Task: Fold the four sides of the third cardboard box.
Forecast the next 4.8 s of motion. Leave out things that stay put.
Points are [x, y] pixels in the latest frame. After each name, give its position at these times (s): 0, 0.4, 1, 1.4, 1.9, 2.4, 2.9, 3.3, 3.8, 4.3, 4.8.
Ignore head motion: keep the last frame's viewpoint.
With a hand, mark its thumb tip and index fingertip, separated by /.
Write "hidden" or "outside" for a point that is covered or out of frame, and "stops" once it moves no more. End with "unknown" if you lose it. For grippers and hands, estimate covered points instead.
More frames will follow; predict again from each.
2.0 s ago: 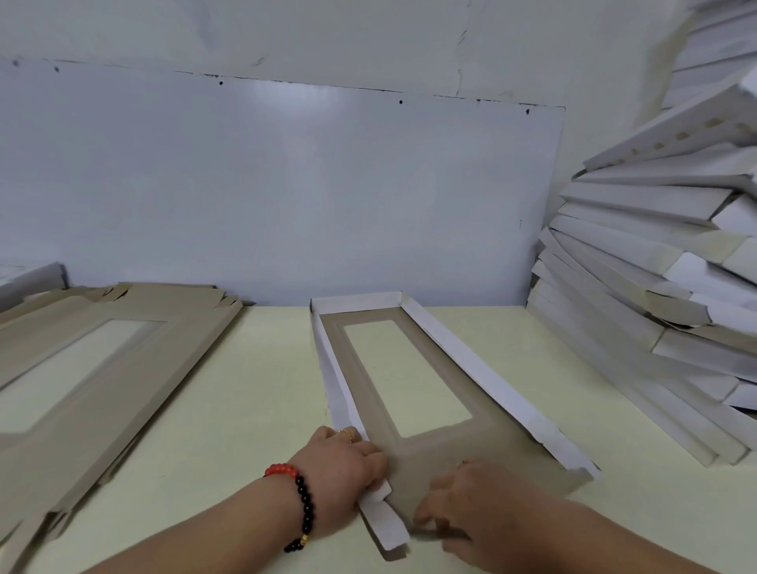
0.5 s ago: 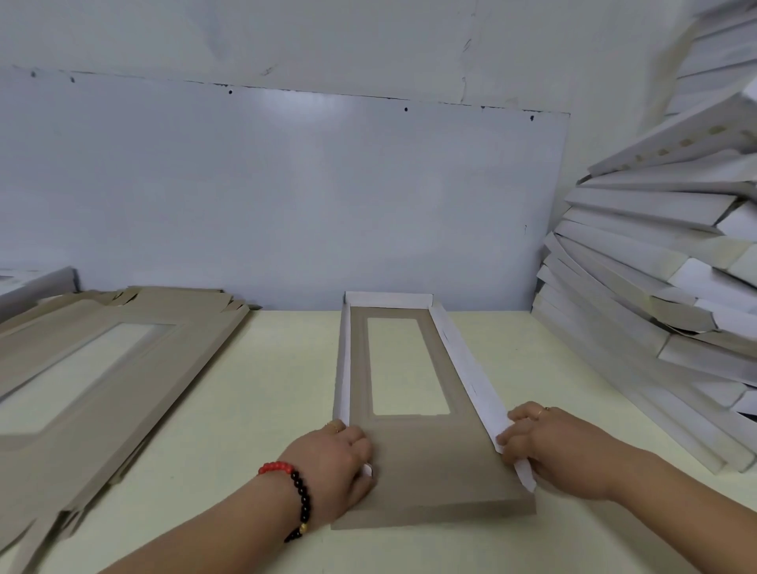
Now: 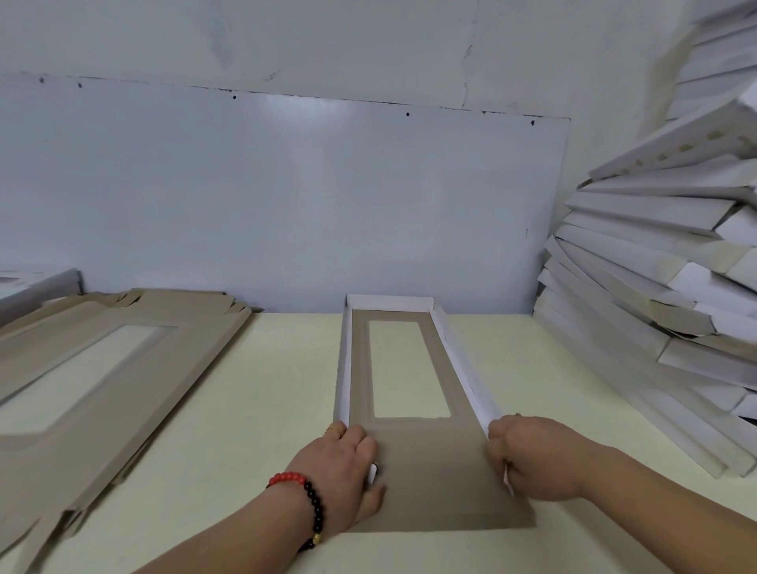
folded white cardboard box with window: [413, 391] [414, 390] [412, 387] [409, 385] [408, 385] [407, 385] [408, 380] [407, 380] [406, 378] stops
left hand: [381, 477]/[364, 453] [357, 447]/[357, 437] [339, 445]/[360, 432] [357, 441]/[360, 432] [346, 444]/[358, 435] [325, 473]/[369, 420] [347, 433]/[353, 445] [350, 425]/[348, 433] [358, 414]/[344, 430] [346, 452]/[361, 447] [381, 433]/[379, 436]
right hand: [513, 462]/[499, 469] [486, 450]/[488, 453] [513, 441]/[477, 429] [490, 427]/[479, 430] [485, 429]/[482, 433] [556, 513]/[493, 456] [520, 449]/[476, 433] [503, 453]/[492, 454] [490, 422]/[491, 392] [495, 435]/[493, 441] [461, 468]/[454, 464]

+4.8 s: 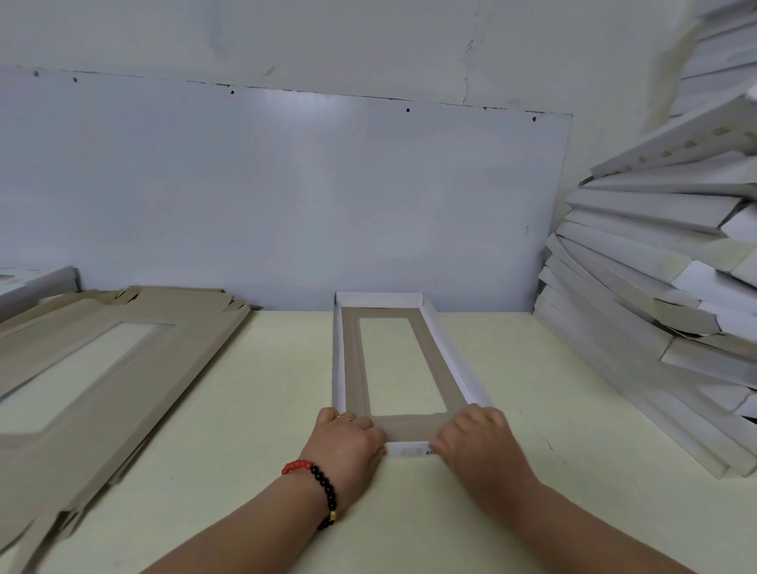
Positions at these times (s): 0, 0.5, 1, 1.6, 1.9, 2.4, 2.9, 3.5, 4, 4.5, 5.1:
left hand: [381, 433]/[378, 435] [367, 430]/[372, 439] [345, 437]/[348, 436] [349, 444]/[345, 438] [325, 448]/[355, 428] [333, 436]/[358, 428] [334, 431]/[356, 427] [335, 433]/[359, 427] [336, 435]/[360, 426] [333, 431]/[355, 430] [330, 438]/[354, 431]
right hand: [461, 468]/[454, 464] [468, 485]/[457, 475] [488, 430]/[487, 436] [436, 439]/[410, 432] [426, 440]/[400, 434] [423, 437]/[401, 434] [420, 435]/[401, 436] [418, 436]/[402, 440] [419, 438]/[402, 441] [418, 437]/[400, 439] [407, 444]/[402, 442]

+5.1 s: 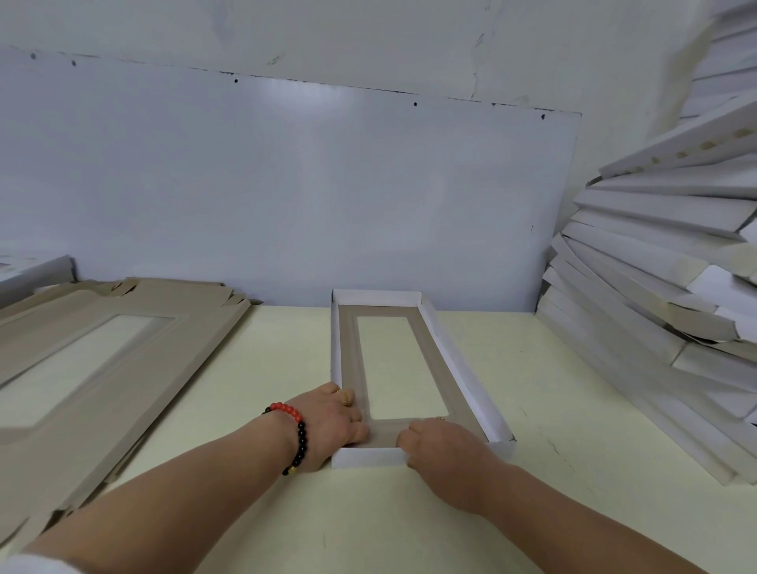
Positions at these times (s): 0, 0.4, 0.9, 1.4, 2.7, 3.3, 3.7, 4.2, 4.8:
folded white cardboard box with window: [400, 375] [401, 375] [386, 375] [380, 382] [404, 385] [383, 386] stops
left hand: [333, 437]/[356, 430] [379, 480]/[389, 443] [348, 449]/[361, 442] [392, 453]/[393, 450] [353, 452]/[371, 451] [357, 451]/[368, 448] [368, 455]/[383, 451] [292, 425]/[274, 399] [294, 409]/[292, 389]
right hand: [411, 444]/[406, 443] [409, 445]/[409, 440] [489, 442]/[459, 441] [464, 451]/[426, 452] [435, 488]/[428, 476] [435, 484]/[413, 474] [436, 491]/[402, 463] [418, 474]/[412, 469] [422, 478]/[413, 486]

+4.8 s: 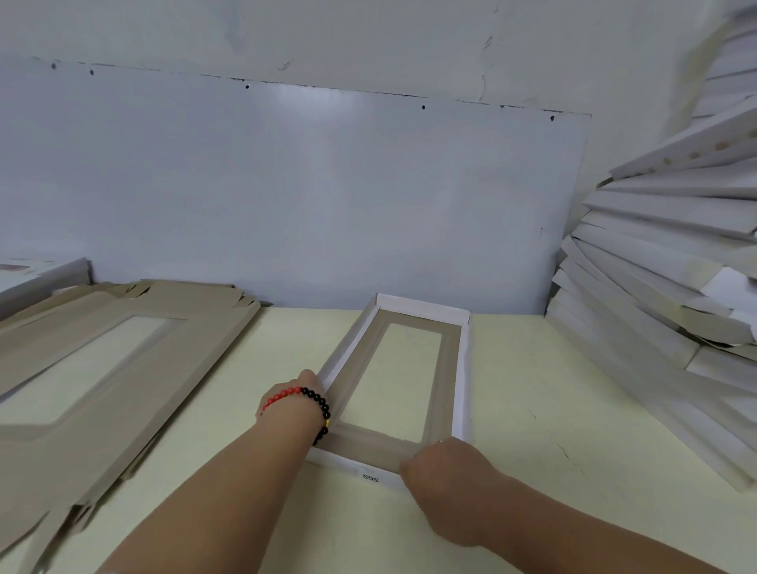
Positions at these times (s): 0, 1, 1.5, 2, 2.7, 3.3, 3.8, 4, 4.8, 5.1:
folded white cardboard box with window: [390, 389] [392, 389] [394, 389] [395, 388] [401, 390] [397, 389] [396, 390] [396, 389] [402, 387] [413, 385]
left hand: [303, 410]/[301, 390] [304, 419]/[304, 418] [315, 418]/[314, 426] [306, 424]/[306, 425] [303, 410]/[306, 415] [294, 418]/[293, 422] [293, 414]/[293, 412] [298, 418]/[290, 423] [331, 403]/[316, 422] [338, 405]/[330, 430]
right hand: [431, 480]/[422, 488] [426, 480]/[428, 495] [425, 478]/[427, 496] [423, 479]/[427, 496] [325, 475]/[307, 457] [313, 477]/[301, 441] [314, 477]/[312, 448] [309, 476]/[301, 439] [459, 485]/[474, 417] [499, 438]/[508, 400]

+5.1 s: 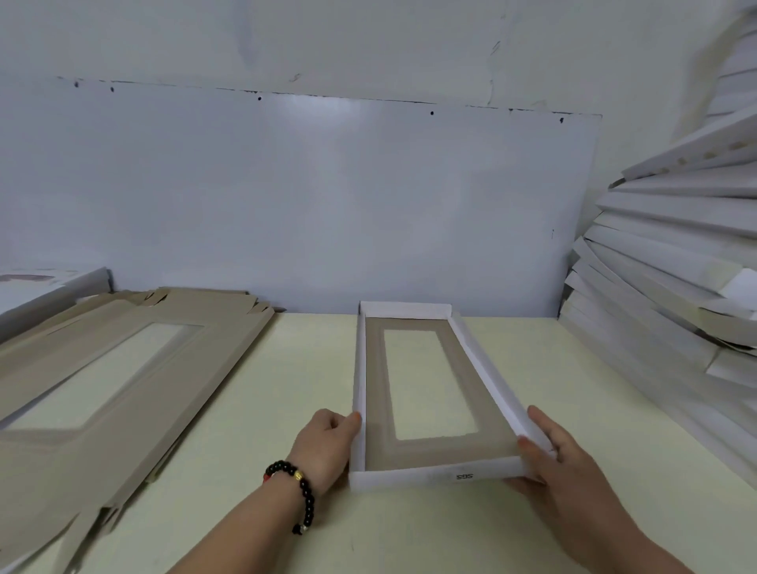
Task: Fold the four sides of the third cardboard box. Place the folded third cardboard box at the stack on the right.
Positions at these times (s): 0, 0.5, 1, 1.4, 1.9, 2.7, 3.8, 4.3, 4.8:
folded white cardboard box with window: [427, 389] [424, 389] [444, 303] hidden hidden hidden hidden hidden [654, 142]
left hand: [354, 409]/[346, 434] [367, 427]/[356, 410] [371, 429]/[347, 382] unknown
right hand: [515, 443]/[524, 404] [488, 478]/[494, 433] [532, 459]/[530, 426] unknown

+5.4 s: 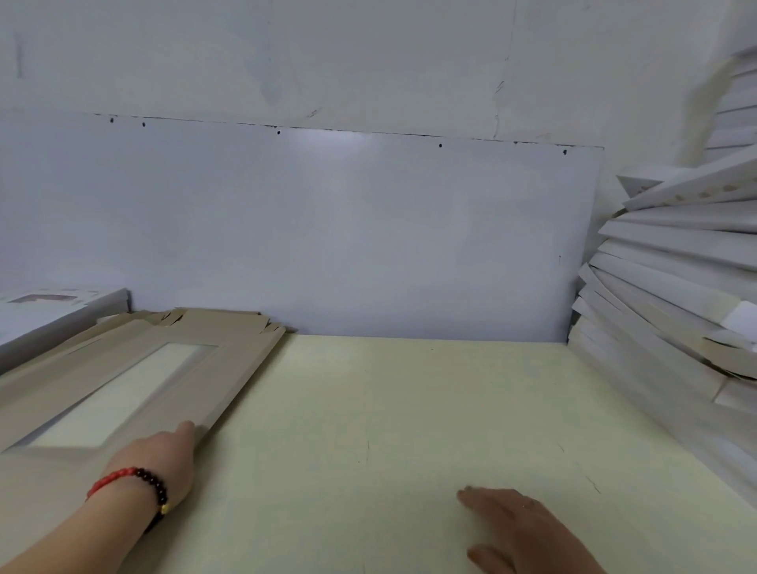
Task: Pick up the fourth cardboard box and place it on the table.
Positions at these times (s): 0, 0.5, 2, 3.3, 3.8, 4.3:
flat brown cardboard box blank with window: [121, 394] [123, 392] [290, 393] [388, 410] [424, 440] [445, 432]
left hand: [182, 447]/[193, 431] [166, 419]/[161, 435] [294, 443]/[303, 433] [295, 476]/[329, 453] [352, 524]/[370, 561] [360, 573]/[381, 569]
right hand: outside/[455, 517] outside/[463, 538] outside/[465, 536] [524, 475]/[530, 428] [553, 523]/[547, 542] [461, 488]/[455, 439]

